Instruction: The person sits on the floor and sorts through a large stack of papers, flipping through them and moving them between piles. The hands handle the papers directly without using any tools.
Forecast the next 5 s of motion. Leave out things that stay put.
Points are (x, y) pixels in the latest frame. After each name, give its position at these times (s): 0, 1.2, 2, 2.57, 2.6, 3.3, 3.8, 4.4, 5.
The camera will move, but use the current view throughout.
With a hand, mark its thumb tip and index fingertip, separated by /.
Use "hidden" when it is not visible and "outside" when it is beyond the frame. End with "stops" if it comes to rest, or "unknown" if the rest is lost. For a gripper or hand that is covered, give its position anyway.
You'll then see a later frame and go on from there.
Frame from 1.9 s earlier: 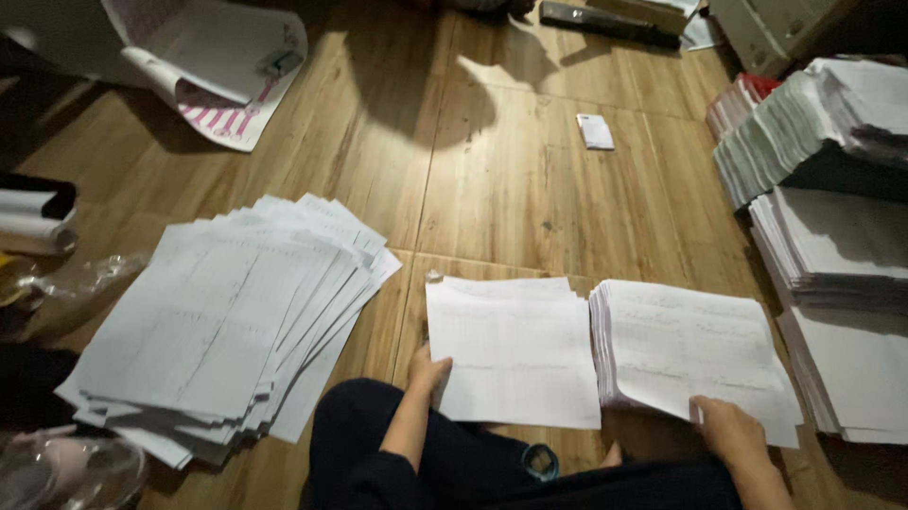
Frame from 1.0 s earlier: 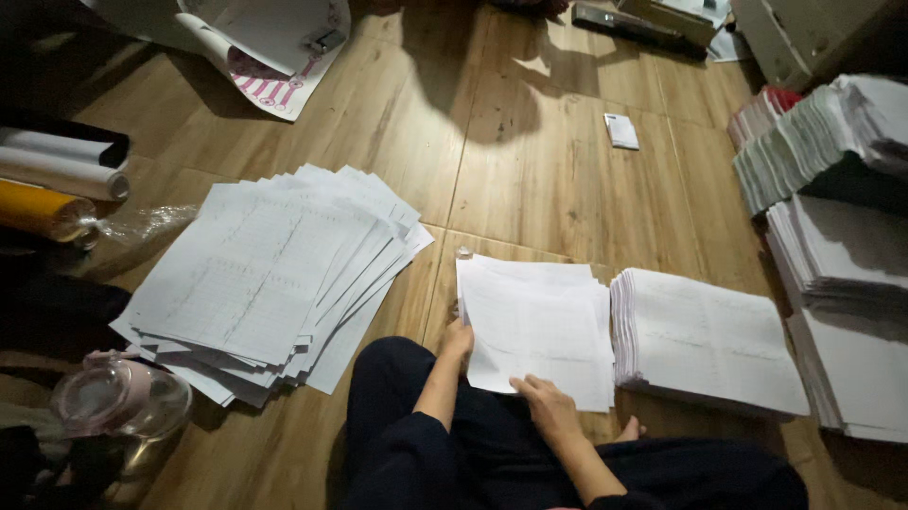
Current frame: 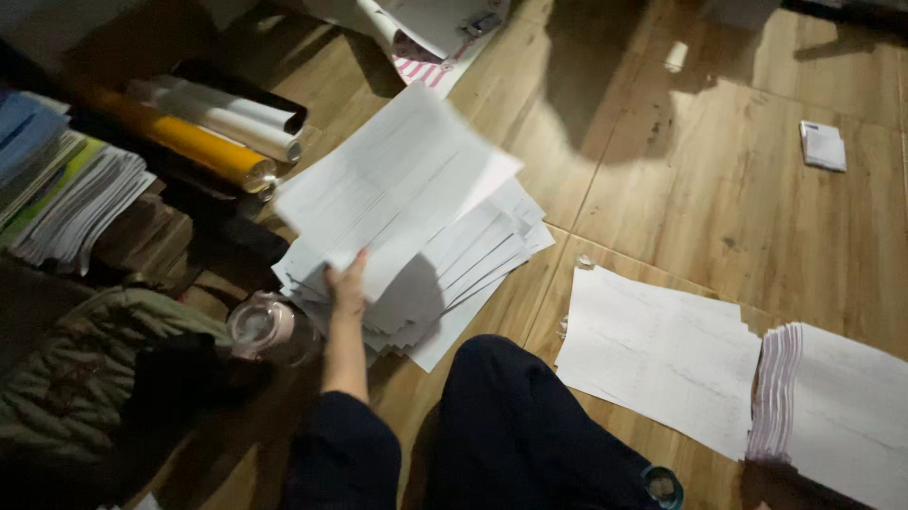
white printed sheet: (394, 187) (393, 241) stops
white printed sheet: (854, 418) (877, 366) (715, 370) (688, 364) (676, 363) hidden hidden hidden hidden
white printed sheet: hidden outside outside (829, 393) (802, 382) (650, 367) (652, 372) hidden hidden
white printed sheet: hidden hidden hidden outside outside outside outside (762, 349) (693, 364)
left hand: (371, 257)/(353, 265) (614, 336)/(625, 365) (580, 357)/(573, 346) (578, 351)/(572, 348) (577, 350)/(572, 347) (572, 360)/(564, 341) (569, 359)/(563, 341) (553, 323)/(567, 341) (572, 357)/(561, 343)
right hand: (804, 462)/(837, 417) (682, 432)/(677, 412) outside/(865, 487) (789, 454)/(776, 433) (763, 446)/(749, 426) (739, 442)/(774, 411) (861, 502)/(850, 487) (636, 423)/(627, 402) outside/(859, 467)

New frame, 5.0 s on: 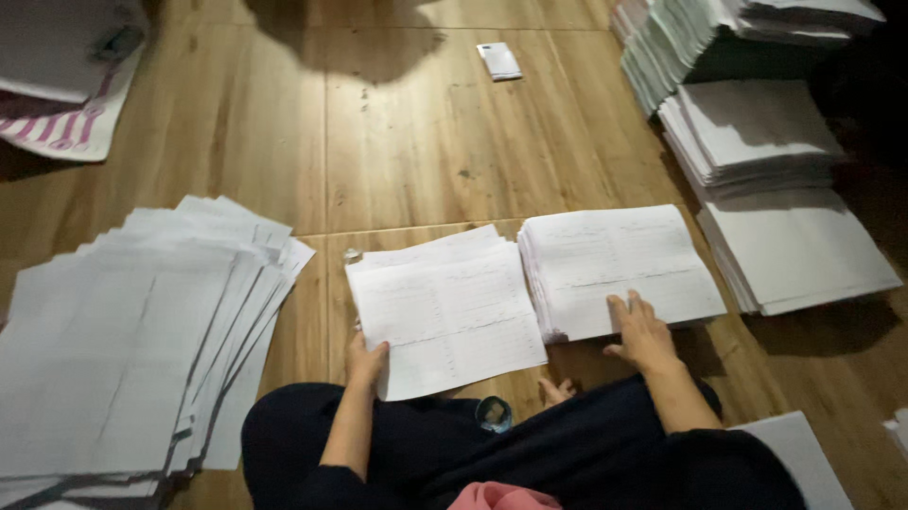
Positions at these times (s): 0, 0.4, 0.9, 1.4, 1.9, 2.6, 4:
white printed sheet: (621, 271) (628, 268) (441, 302) (448, 323) (451, 320) hidden hidden
white printed sheet: hidden hidden (625, 271) (625, 271) (634, 266) (444, 318) (450, 320)
left hand: (391, 347)/(379, 339) (390, 347)/(379, 337) (353, 329)/(372, 347) (388, 345)/(373, 339) (387, 346)/(378, 335) (357, 331)/(369, 344) (387, 346)/(378, 339)
right hand: (611, 359)/(611, 307) (622, 338)/(611, 323) (439, 383)/(423, 377) (601, 351)/(606, 294) (630, 320)/(618, 317) (433, 388)/(425, 371) (628, 315)/(620, 304)

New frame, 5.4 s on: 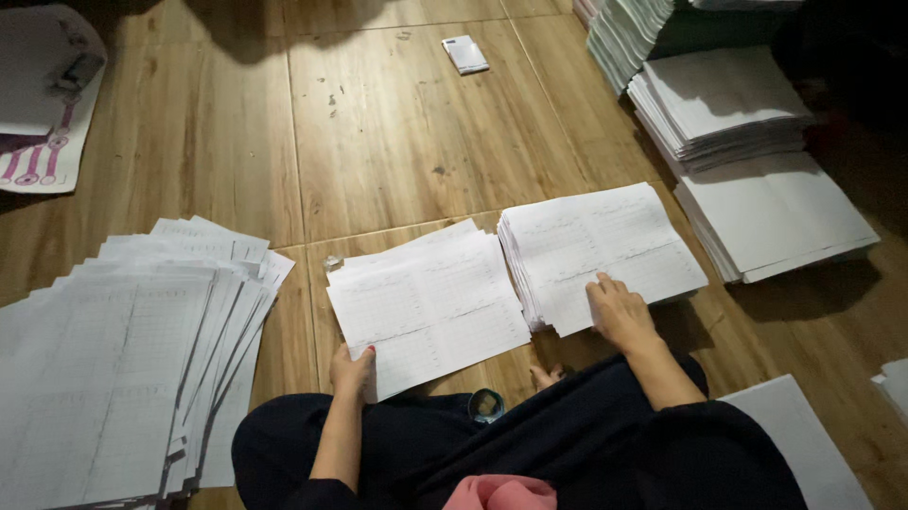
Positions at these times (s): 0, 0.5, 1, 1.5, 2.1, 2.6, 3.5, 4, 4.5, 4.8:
white printed sheet: (603, 256) (603, 256) (603, 256) (603, 256) (513, 264) (434, 309) (93, 392) (75, 388) stops
white printed sheet: hidden hidden hidden hidden (601, 251) (601, 251) (601, 251) (589, 267) (501, 275) (412, 317)
left hand: (378, 352)/(364, 349) (377, 348)/(366, 342) (378, 350)/(373, 339) (379, 352)/(365, 343) (364, 339)/(367, 340) (380, 343)/(376, 347) (125, 450)/(96, 486) (149, 410)/(83, 453) (344, 320)/(404, 332) (378, 345)/(369, 340)
right hand: (596, 332)/(591, 299) (533, 376)/(533, 363) (494, 420)/(484, 411) (599, 344)/(593, 296) (499, 323)/(490, 318) (435, 386)/(421, 363) unknown

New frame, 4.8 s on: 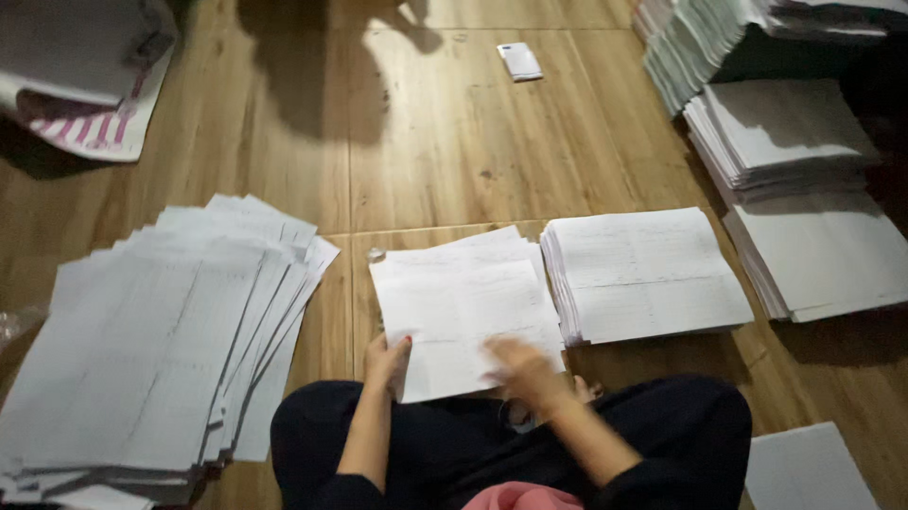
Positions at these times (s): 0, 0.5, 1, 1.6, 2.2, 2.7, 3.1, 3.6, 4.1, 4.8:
white printed sheet: (648, 273) (645, 279) (644, 283) (493, 297) (468, 320) (468, 318) hidden hidden hidden hidden
white printed sheet: hidden hidden hidden (644, 278) (644, 278) (601, 282) (469, 323) (470, 320) (471, 317) hidden
white printed sheet: hidden hidden hidden hidden hidden (660, 270) (660, 270) (660, 270) (645, 277) (470, 324)
left hand: (417, 343)/(408, 337) (416, 347)/(404, 337) (417, 349)/(404, 335) (371, 325)/(402, 340) (417, 347)/(402, 332) (386, 326)/(397, 341) (377, 327)/(395, 341) (408, 341)/(404, 339) (390, 325)/(398, 338) (423, 344)/(407, 340)
right hand: (491, 378)/(493, 352) (636, 352)/(634, 328) (634, 364)/(631, 327) (489, 367)/(476, 351) (627, 375)/(631, 310) (592, 337)/(586, 334) (454, 394)/(451, 381) (640, 363)/(646, 310) (618, 316)/(604, 301) (601, 348)/(616, 298)

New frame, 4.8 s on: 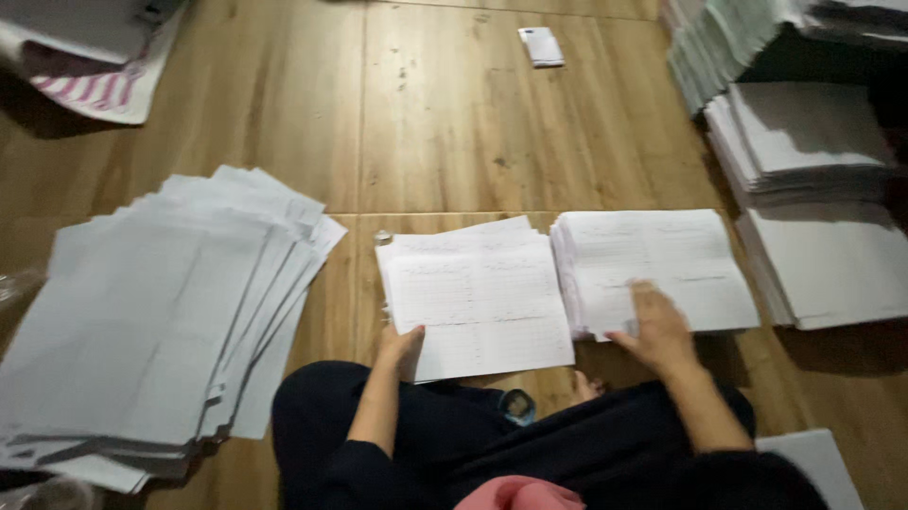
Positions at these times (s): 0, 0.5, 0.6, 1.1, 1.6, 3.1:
white printed sheet: (657, 272) (657, 273) (657, 272) (657, 269) (535, 281) (459, 315)
white printed sheet: hidden hidden hidden hidden (670, 270) (539, 273)
left hand: (428, 332)/(411, 326) (419, 328)/(405, 323) (417, 326)/(406, 322) (419, 328)/(409, 320) (391, 305)/(398, 321) (380, 305)/(397, 318)
right hand: (608, 346)/(627, 297) (660, 342)/(653, 337) (664, 338)/(657, 340) (660, 332)/(664, 329) (520, 336)/(511, 336) (537, 333)/(533, 334)

